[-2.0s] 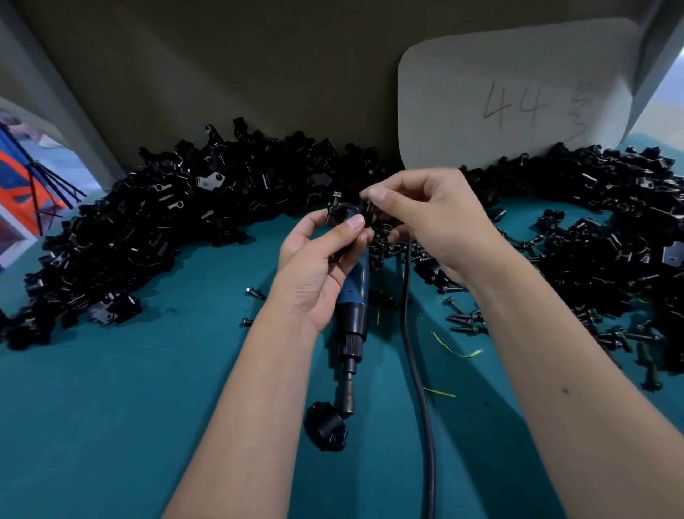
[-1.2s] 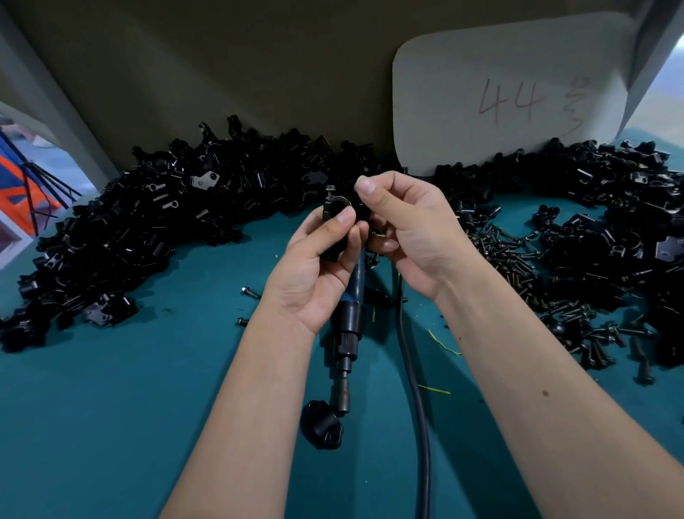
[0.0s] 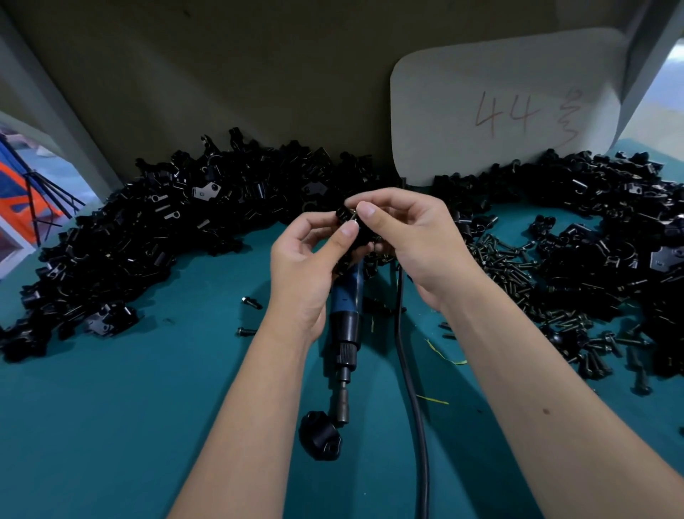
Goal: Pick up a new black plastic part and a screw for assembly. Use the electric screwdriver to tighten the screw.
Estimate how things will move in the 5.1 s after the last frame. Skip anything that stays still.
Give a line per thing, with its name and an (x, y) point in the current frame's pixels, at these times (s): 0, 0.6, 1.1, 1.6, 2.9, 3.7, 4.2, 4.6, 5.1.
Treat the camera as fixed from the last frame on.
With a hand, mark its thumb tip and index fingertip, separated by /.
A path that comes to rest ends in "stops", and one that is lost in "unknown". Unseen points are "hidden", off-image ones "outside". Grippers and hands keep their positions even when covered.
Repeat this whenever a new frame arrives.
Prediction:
blue electric screwdriver: (346, 304) (346, 304) (349, 305) (395, 250) (485, 218) (491, 208) (488, 205) (483, 208) (480, 212)
black plastic clamp with screws: (351, 225) (341, 233) (292, 245) (297, 259) (338, 306) (339, 307) (339, 306) (335, 303) (333, 303)
left hand: (357, 226)/(347, 220) (356, 241)/(342, 225) (280, 234)/(291, 232) (293, 235)/(302, 254) (346, 290)/(332, 298) (352, 292)/(339, 300) (351, 288)/(336, 298) (347, 287)/(334, 297) (344, 287)/(334, 299)
right hand: (362, 209)/(350, 206) (359, 208)/(375, 249) (321, 283)/(372, 263) (380, 195)/(378, 219) (481, 165)/(485, 192) (479, 170)/(486, 191) (476, 171)/(482, 189) (470, 173)/(476, 192) (467, 177)/(472, 198)

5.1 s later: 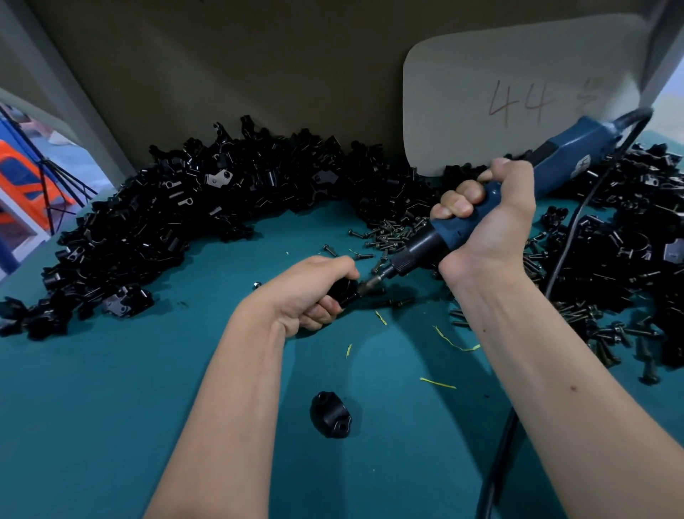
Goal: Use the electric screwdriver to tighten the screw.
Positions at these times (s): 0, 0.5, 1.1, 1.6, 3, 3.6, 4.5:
blue electric screwdriver: (494, 200) (488, 207) (495, 209) (498, 219) (512, 197) (508, 204) (514, 209)
black plastic clamp with screws: (343, 290) (343, 290) (344, 287) (344, 276) (361, 302) (360, 300) (360, 270)
left hand: (354, 275)/(345, 286) (355, 276)/(347, 288) (357, 268)/(345, 281) (382, 275)/(360, 281) (381, 296)/(360, 282) (383, 295)/(360, 281) (394, 282)/(354, 279)
right hand: (481, 166)/(485, 187) (479, 172)/(484, 194) (494, 164)/(496, 188) (528, 158)/(508, 194) (515, 153)/(518, 176) (509, 160)/(513, 184) (517, 167)/(517, 191)

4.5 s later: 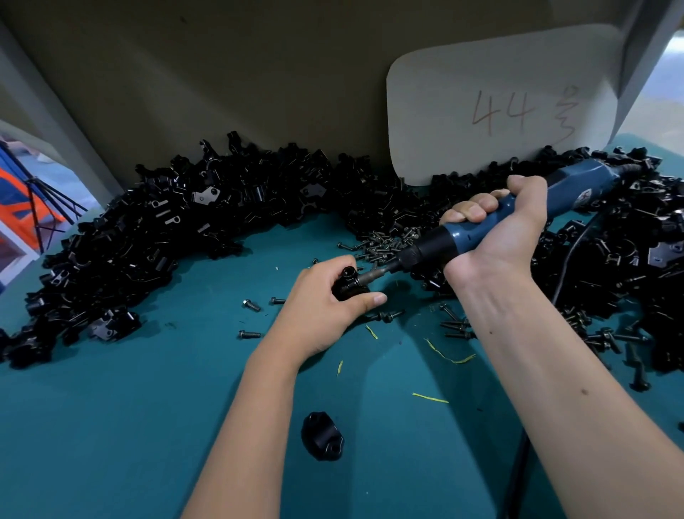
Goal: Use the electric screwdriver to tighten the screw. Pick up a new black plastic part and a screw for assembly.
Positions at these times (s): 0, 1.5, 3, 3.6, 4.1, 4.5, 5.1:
blue electric screwdriver: (498, 219) (437, 232) (344, 312) stops
black plastic clamp with screws: (348, 285) (305, 268) hidden hidden hidden hidden hidden
black plastic clamp part: hidden hidden hidden hidden (550, 225) (457, 227) hidden
left hand: (383, 295)/(343, 294) (303, 235)/(307, 269) (636, 173)/(632, 237) (598, 192)/(603, 208) (551, 224)/(560, 224) (456, 205)/(455, 222) (466, 167)/(485, 192)
right hand: (499, 178)/(499, 201) (427, 181)/(429, 199) (618, 210)/(617, 216) (638, 200)/(630, 208) (567, 199)/(564, 214) (469, 214)/(482, 232) (491, 188)/(501, 211)

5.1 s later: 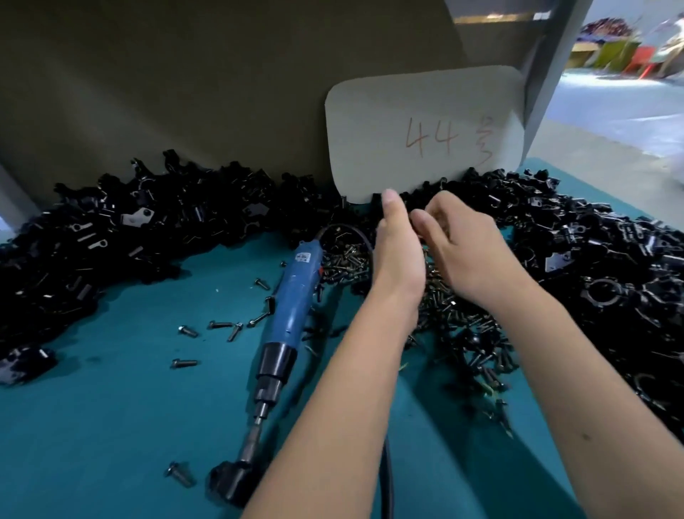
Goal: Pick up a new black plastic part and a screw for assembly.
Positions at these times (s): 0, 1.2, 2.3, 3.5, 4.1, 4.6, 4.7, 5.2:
black plastic clamp part: hidden (268, 247) (283, 248) (288, 243) (287, 251) (251, 255) (254, 256) (280, 261)
black clamp half with tab: hidden hidden (267, 272) (278, 273) (279, 278) (249, 279) (253, 280) hidden
left hand: (390, 191)/(413, 211) (192, 268)/(167, 250) (277, 290)/(268, 251) (282, 251)/(283, 241) (279, 252)/(284, 245) (249, 253)/(242, 248) (254, 255)/(246, 248) (291, 267)/(279, 249)
right hand: (414, 210)/(425, 230) (254, 254)/(266, 248) (295, 267)/(285, 243) (290, 257)/(301, 245) (296, 266)/(292, 242) (315, 339)/(325, 325) (313, 337)/(322, 328) (297, 255)/(307, 252)

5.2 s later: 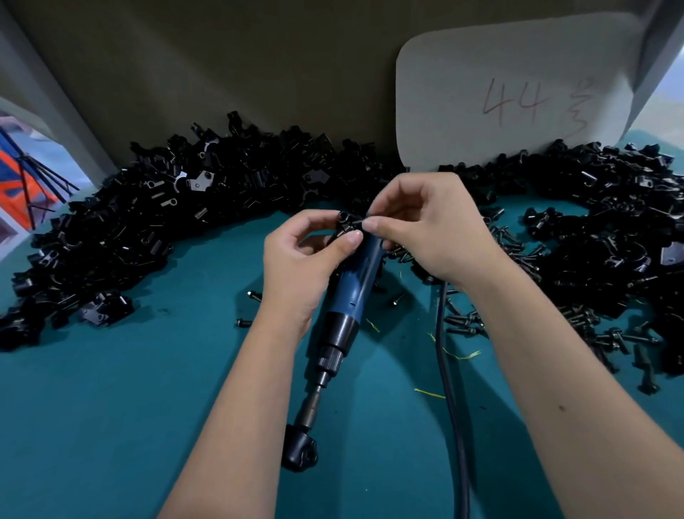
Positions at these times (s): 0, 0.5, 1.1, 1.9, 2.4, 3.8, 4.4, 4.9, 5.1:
black plastic clamp part: (348, 228) (354, 229) (375, 228) (349, 224) (356, 229) (344, 220) (340, 223) (345, 221) (350, 225)
small metal screw: (358, 223) (355, 222) (347, 216) (338, 208) (346, 212) (336, 201) (330, 212) hidden hidden
small metal screw: hidden hidden hidden (454, 210) (378, 212) (363, 208) hidden hidden hidden
left hand: (359, 235)/(349, 215) (364, 239)/(353, 221) (388, 235)/(378, 218) (369, 228)/(346, 218) (376, 238)/(354, 219) (365, 226)/(346, 215) (364, 240)/(338, 222) (344, 232)/(339, 215) (345, 236)/(343, 219)
right hand: (366, 223)/(377, 221) (364, 225)/(369, 222) (364, 186)/(407, 239) (460, 212)/(462, 212) (389, 208)/(386, 205) (358, 187)/(361, 205) (347, 206)/(340, 205) (354, 204)/(361, 220) (352, 202)/(363, 226)

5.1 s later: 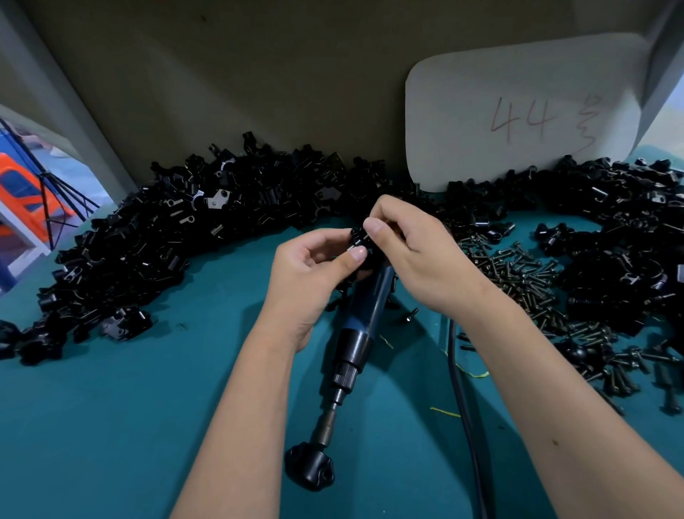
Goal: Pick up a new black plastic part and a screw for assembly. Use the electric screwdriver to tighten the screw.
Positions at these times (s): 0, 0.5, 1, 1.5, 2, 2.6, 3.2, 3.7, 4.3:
blue electric screwdriver: (358, 324) (358, 324) (358, 324) (358, 324) (364, 320) (453, 206) (501, 214) (492, 216) (487, 206)
black plastic clamp part: (364, 243) (370, 251) (363, 254) (358, 251) (308, 269) (312, 272) (341, 311) (347, 314) (341, 313)
left hand: (359, 253)/(357, 237) (367, 260)/(362, 242) (364, 260)/(361, 243) (356, 258)/(354, 244) (306, 241)/(311, 255) (312, 244)/(312, 268) (348, 296)/(337, 312) (356, 302)/(350, 307) (353, 301)/(341, 311)
right hand: (367, 221)/(377, 244) (367, 228)/(382, 254) (362, 226)/(380, 264) (362, 212)/(388, 267) (347, 276)/(400, 254) (455, 178)/(444, 183) (500, 162)/(503, 185) (485, 175)/(491, 191) (478, 166)/(485, 180)

